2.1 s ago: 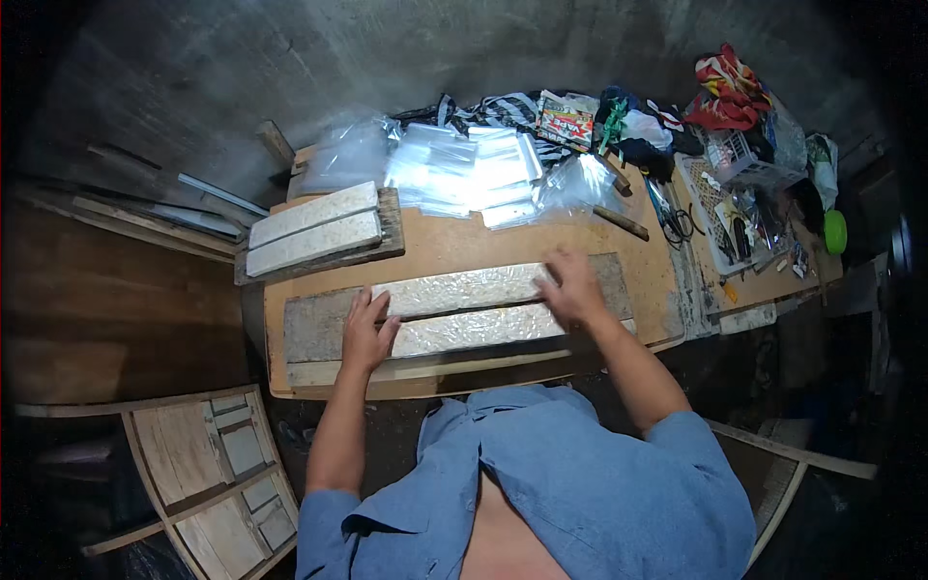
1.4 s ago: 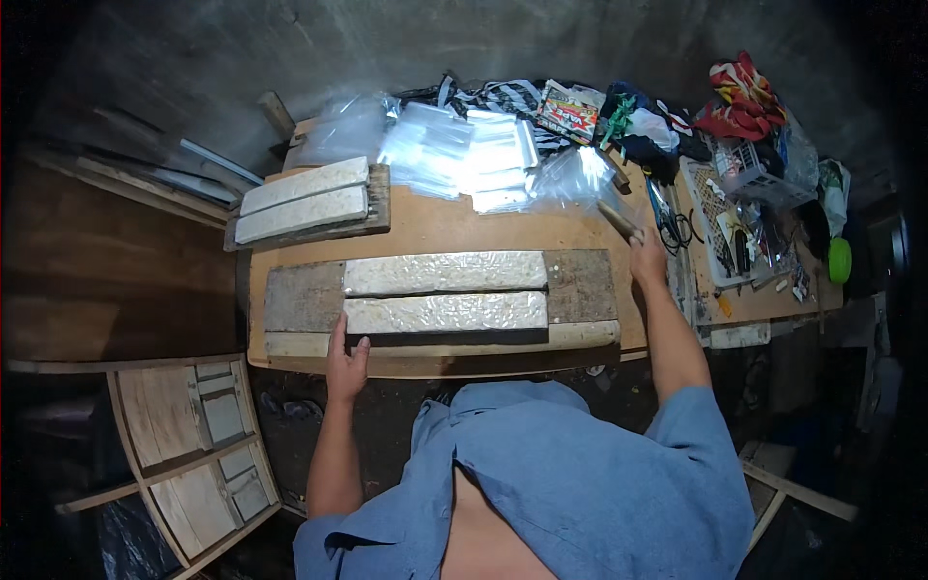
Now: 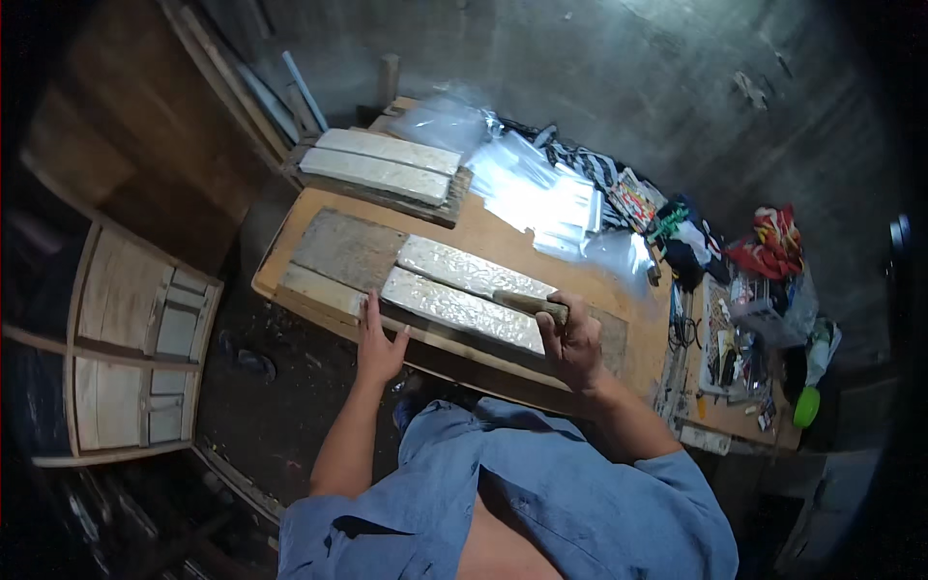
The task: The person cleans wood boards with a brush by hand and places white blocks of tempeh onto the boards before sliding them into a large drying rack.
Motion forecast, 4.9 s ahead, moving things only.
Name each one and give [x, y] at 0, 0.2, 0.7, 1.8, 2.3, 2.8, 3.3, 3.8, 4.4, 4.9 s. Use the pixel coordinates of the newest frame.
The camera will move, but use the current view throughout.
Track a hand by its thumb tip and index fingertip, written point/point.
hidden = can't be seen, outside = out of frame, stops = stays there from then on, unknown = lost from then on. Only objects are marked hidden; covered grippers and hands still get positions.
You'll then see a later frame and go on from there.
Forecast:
wooden-handled tool: [531, 304] [496, 291] [403, 285] [587, 289] [627, 318] [581, 287] [516, 259] [593, 251] [591, 265] [591, 265]
left hand: [407, 327]/[370, 290] [409, 325]/[370, 289] [415, 329]/[376, 287] [407, 336]/[369, 290] [405, 333]/[366, 292] [405, 332]/[366, 290] [416, 354]/[377, 315] [446, 340]/[430, 325] [445, 333]/[438, 328] [434, 333]/[442, 325]
right hand: [535, 312]/[546, 296] [509, 296]/[522, 281] [438, 283]/[446, 263] [592, 294]/[598, 289] [629, 322]/[635, 316] [570, 292]/[584, 280] [545, 255]/[546, 247] [613, 251]/[617, 244] [630, 333]/[620, 333] [620, 351]/[618, 353]

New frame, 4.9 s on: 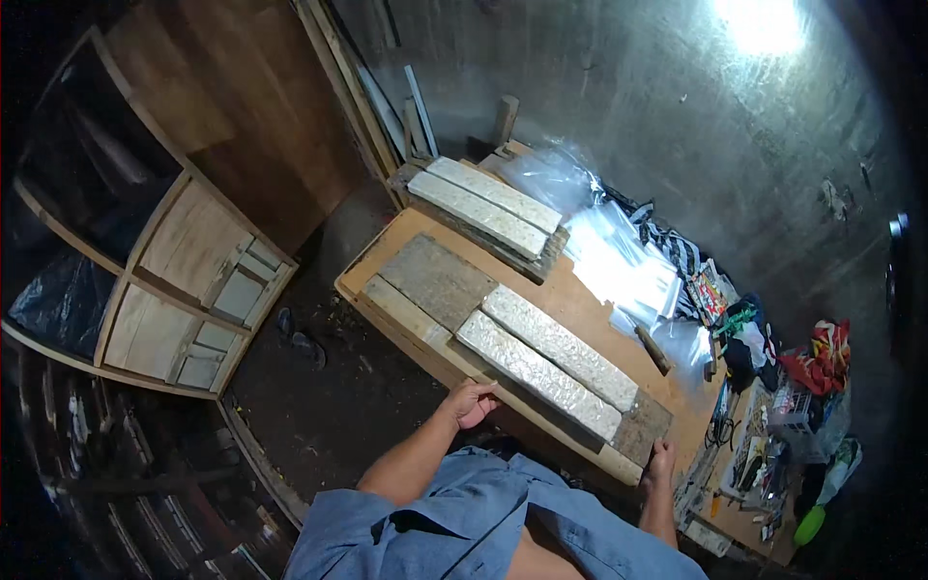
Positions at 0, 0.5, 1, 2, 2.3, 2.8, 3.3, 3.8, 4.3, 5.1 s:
light wooden board with pale edge: [519, 358] [462, 375] [303, 415] [118, 383] [129, 386] [130, 381] [121, 383] [106, 395] [104, 411] [89, 418]
long white tempeh block: [560, 345] [491, 357] [276, 388] [105, 354] [117, 357] [119, 346] [107, 349] [93, 371] [85, 395] [73, 410]
long white tempeh block: [538, 376] [476, 398] [278, 428] [116, 384] [125, 386] [129, 378] [118, 381] [101, 397] [94, 421] [76, 431]
left hand: [493, 381]/[502, 375] [439, 419]/[445, 402] [284, 450]/[280, 434] [105, 422]/[104, 417] [110, 425]/[108, 413] [111, 418]/[109, 408] [98, 419]/[97, 406] [93, 427]/[95, 409] [117, 447]/[123, 423] [116, 437]/[108, 438]
right hand: [658, 435]/[656, 437] [660, 425]/[660, 422] [504, 383]/[505, 375] [204, 317]/[197, 312] [208, 329]/[200, 324] [216, 318]/[205, 317] [197, 322]/[188, 321] [157, 350]/[151, 349] [140, 378]/[139, 384] [108, 411]/[109, 417]

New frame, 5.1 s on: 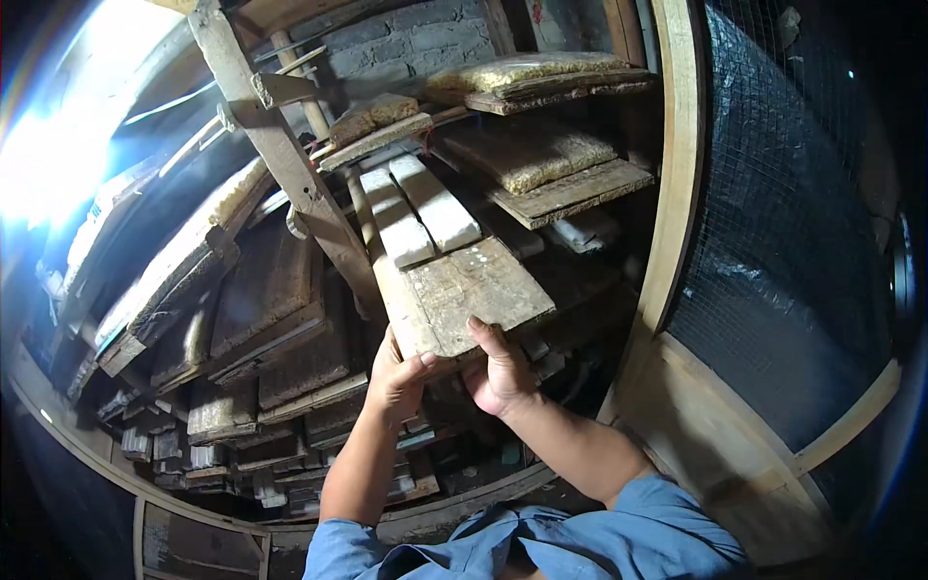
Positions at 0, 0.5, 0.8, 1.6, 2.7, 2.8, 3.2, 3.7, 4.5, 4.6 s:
light wooden board with pale edge: [436, 255] [437, 259] [419, 236] [423, 237] [423, 237] [423, 237] [423, 237] [423, 237] hidden hidden
long white tempeh block: [432, 200] [433, 202] [417, 185] [420, 191] [420, 191] [420, 191] [420, 191] [420, 191] hidden hidden
long white tempeh block: [394, 216] [395, 218] [382, 199] [387, 205] [387, 205] [387, 205] [387, 205] [387, 205] hidden hidden
dark wooden board with jagged end: [558, 278] [558, 278] [558, 278] [541, 286] [529, 363] [532, 365] [539, 415] [569, 527] outside outside
long white tempeh block: hidden hidden hidden [520, 244] [537, 333] [539, 338] [557, 393] [595, 524] outside outside
long white tempeh block: hidden hidden hidden [493, 253] [506, 347] [507, 355] [521, 409] [555, 541] outside outside
left hand: [428, 352]/[420, 306] [426, 365]/[418, 315] [386, 311]/[400, 289] [426, 493]/[427, 486] [449, 369]/[492, 371] [449, 356]/[501, 359] [440, 359]/[496, 353] [459, 461]/[529, 469] outside outside
right hand: [477, 321]/[464, 310] [467, 340]/[454, 329] [434, 273]/[424, 271] [546, 294]/[536, 293] [580, 451]/[581, 424] [582, 463]/[583, 434] [601, 554]/[608, 516] outside unknown

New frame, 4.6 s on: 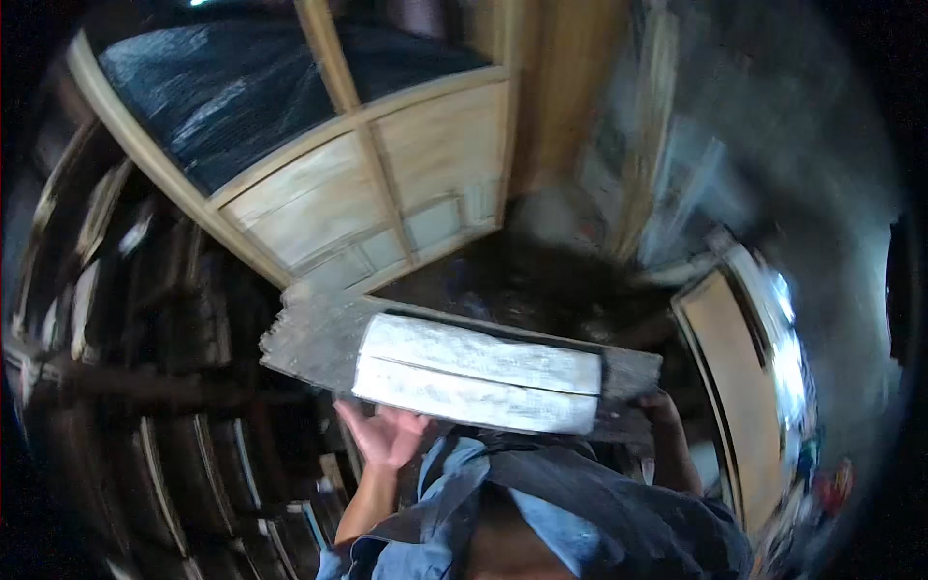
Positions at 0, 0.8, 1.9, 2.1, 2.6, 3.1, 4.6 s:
wooden-handled tool: hidden [761, 499] [761, 499] [761, 499] [750, 472] outside hidden
dark wooden board with jagged end: [463, 371] [468, 427] [608, 464] [610, 465] [597, 445] [596, 441] [600, 448]
long white tempeh block: [483, 351] [502, 416] [630, 451] [632, 453] [628, 456] [634, 461] [641, 471]
long white tempeh block: [476, 396] [459, 438] [590, 476] [593, 479] [590, 481] [596, 486] [601, 493]
left hand: [333, 402]/[397, 367] [352, 331]/[417, 351] [528, 399]/[525, 415] [523, 404]/[513, 415] [487, 446]/[488, 410] [518, 430]/[535, 387] [510, 441]/[528, 386]
right hand: [641, 398]/[633, 383] [585, 560]/[604, 545] [668, 556]/[675, 555] [676, 556]/[680, 560] [721, 472]/[736, 462] [707, 557]/[719, 546] outside

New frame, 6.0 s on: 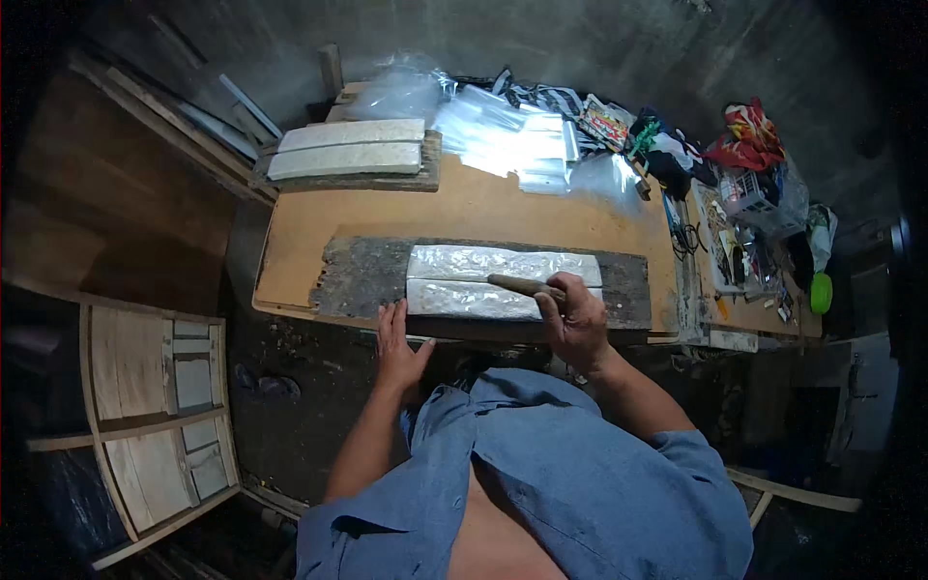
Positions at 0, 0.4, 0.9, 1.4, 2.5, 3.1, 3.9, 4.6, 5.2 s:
wooden-handled tool: [526, 287] [460, 281] [500, 259] [578, 258] [637, 275] [567, 268] [467, 266] [600, 312] [629, 300]
right hand: [535, 296]/[547, 283] [475, 291]/[486, 274] [522, 251]/[528, 246] [588, 261]/[595, 256] [651, 275]/[656, 271] [572, 272]/[584, 260] [477, 272]/[488, 260] [616, 316]/[623, 308] [642, 309]/[648, 302]

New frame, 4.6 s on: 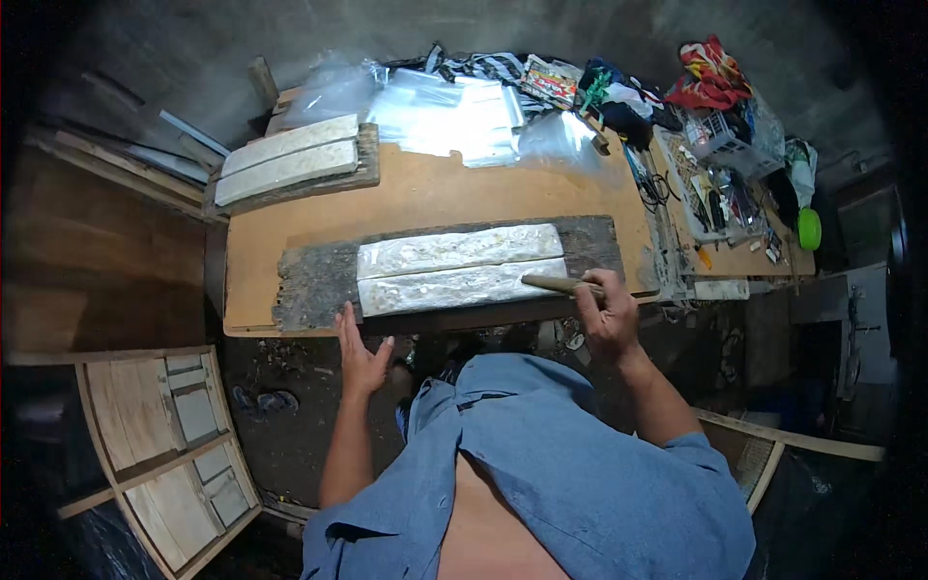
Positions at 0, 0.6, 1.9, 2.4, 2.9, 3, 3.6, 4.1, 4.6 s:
wooden-handled tool: [561, 284] [590, 268] [625, 221] stops
left hand: [390, 341]/[347, 304] [386, 337]/[344, 302] [394, 328]/[387, 277] [387, 328]/[388, 291] [451, 317]/[453, 265] [436, 320]/[431, 267] [384, 308]/[339, 272] [381, 291]/[346, 262] [406, 265]/[390, 226]
right hand: [579, 287]/[586, 277] [608, 275]/[614, 267] [528, 312]/[534, 261] [545, 298]/[542, 272] [482, 311]/[476, 263] [498, 307]/[499, 259] [551, 280]/[571, 248] [555, 261]/[575, 233] [511, 252]/[517, 212]

